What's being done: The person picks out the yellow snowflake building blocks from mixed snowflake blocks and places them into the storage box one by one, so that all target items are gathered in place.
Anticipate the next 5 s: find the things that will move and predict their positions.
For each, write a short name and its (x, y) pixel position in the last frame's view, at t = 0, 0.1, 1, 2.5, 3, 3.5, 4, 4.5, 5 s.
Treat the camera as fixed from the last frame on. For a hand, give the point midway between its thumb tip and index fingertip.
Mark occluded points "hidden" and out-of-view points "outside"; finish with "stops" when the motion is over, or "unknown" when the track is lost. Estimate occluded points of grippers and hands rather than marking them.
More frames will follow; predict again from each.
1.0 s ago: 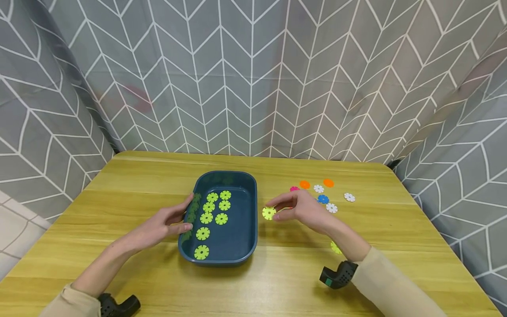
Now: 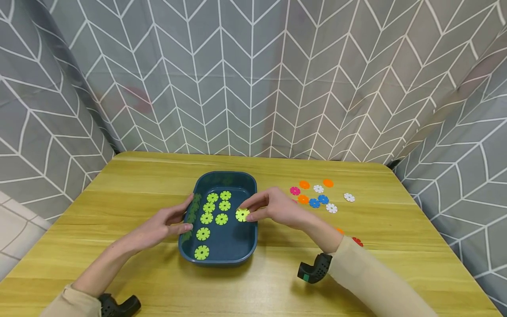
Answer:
yellow snowflake block: (242, 215) (239, 215) (222, 221) (219, 229) (220, 230) stops
right hand: (240, 215) (237, 216) (220, 219) (217, 227) (217, 227) (216, 227) (211, 221) (241, 216) (288, 223)

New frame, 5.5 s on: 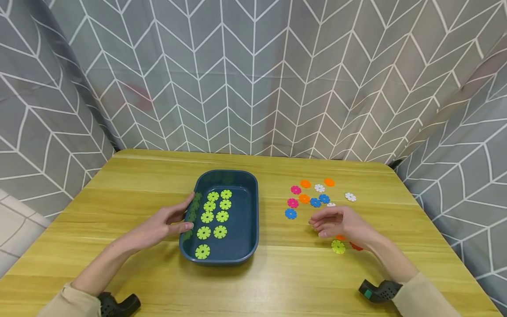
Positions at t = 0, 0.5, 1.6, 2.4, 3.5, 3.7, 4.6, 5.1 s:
yellow snowflake block: (338, 247) (337, 245) (324, 231) (323, 231) (317, 229) (316, 229) (303, 225) (296, 221)
right hand: (315, 229) (330, 241) (322, 232) (320, 233) (314, 230) (314, 230) (302, 226) (294, 222)

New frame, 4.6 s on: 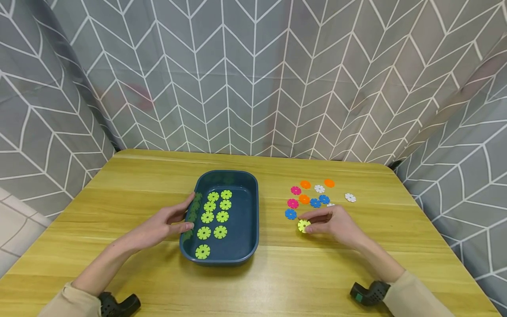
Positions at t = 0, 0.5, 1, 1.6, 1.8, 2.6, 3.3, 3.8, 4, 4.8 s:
yellow snowflake block: (303, 225) (296, 221) (283, 219) (267, 218) (263, 218) (246, 221) (233, 227) (225, 231) (221, 235) (220, 252)
right hand: (302, 226) (294, 222) (281, 219) (265, 217) (261, 217) (244, 219) (229, 225) (219, 229) (216, 234) (214, 253)

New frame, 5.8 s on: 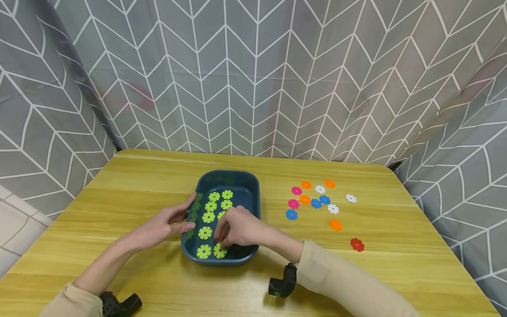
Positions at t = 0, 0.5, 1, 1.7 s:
right hand: (215, 248) (216, 238) (236, 221) unknown

